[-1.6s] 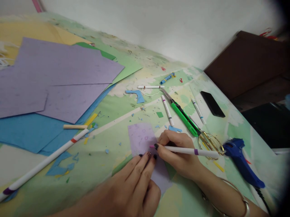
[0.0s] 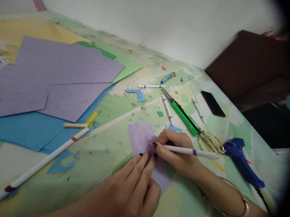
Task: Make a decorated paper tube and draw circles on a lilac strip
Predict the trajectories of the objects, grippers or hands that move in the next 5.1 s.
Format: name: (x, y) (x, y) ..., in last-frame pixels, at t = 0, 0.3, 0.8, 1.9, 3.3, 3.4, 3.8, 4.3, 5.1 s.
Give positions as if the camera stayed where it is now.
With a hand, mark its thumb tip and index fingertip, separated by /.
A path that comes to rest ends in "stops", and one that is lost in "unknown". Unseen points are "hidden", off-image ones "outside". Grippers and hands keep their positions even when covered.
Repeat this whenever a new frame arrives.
white marker with purple band and pink tip: (184, 151) (183, 151) (185, 149) (185, 149) (183, 151) (183, 151) (185, 150) (202, 139) (191, 161)
left hand: (149, 191)/(151, 182) (151, 187)/(151, 181) (151, 191)/(150, 181) (151, 190)/(151, 181) (150, 193)/(150, 183) (151, 192)/(151, 182) (149, 193)/(150, 182) (154, 205)/(152, 201) (156, 207)/(151, 196)
right hand: (157, 146)/(166, 153) (157, 147)/(165, 154) (159, 147)/(169, 153) (159, 147)/(169, 153) (156, 145)/(166, 152) (157, 147)/(165, 153) (158, 147)/(170, 153) (173, 128)/(171, 130) (161, 153)/(172, 165)

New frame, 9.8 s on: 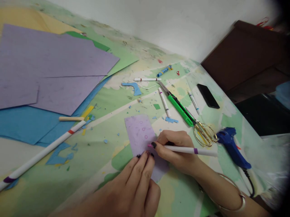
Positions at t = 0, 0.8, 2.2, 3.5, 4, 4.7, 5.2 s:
white marker with purple band and pink tip: (183, 149) (184, 150) (185, 149) (194, 137) (199, 151) (190, 162) (190, 162)
left hand: (153, 192)/(150, 184) (152, 192)/(149, 182) (151, 190)/(149, 181) (153, 190)/(149, 182) (151, 193)/(149, 184) (154, 202)/(149, 192) (154, 198)/(148, 192)
right hand: (157, 146)/(167, 154) (157, 146)/(169, 154) (158, 143)/(170, 152) (165, 129)/(174, 137) (171, 144)/(170, 141) (167, 156)/(178, 164) (166, 156)/(177, 165)

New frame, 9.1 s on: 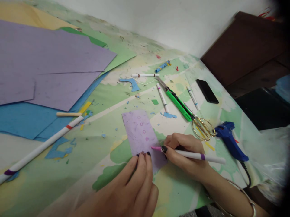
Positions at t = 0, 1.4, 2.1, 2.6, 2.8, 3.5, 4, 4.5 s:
white marker with purple band and pink tip: (188, 155) (187, 155) (186, 155) (186, 155) (187, 155) (201, 170) (197, 170) (196, 169)
left hand: (151, 189)/(146, 184) (151, 190)/(146, 184) (152, 188)/(146, 184) (151, 191)/(146, 185) (151, 190)/(146, 185) (153, 202)/(147, 194) (154, 209)/(150, 191) (153, 211)/(149, 195)
right hand: (165, 149)/(176, 157) (163, 151)/(175, 159) (163, 149)/(174, 157) (163, 151)/(175, 158) (164, 151)/(175, 158) (170, 161)/(180, 168) (168, 159)/(181, 173) (168, 159)/(181, 173)

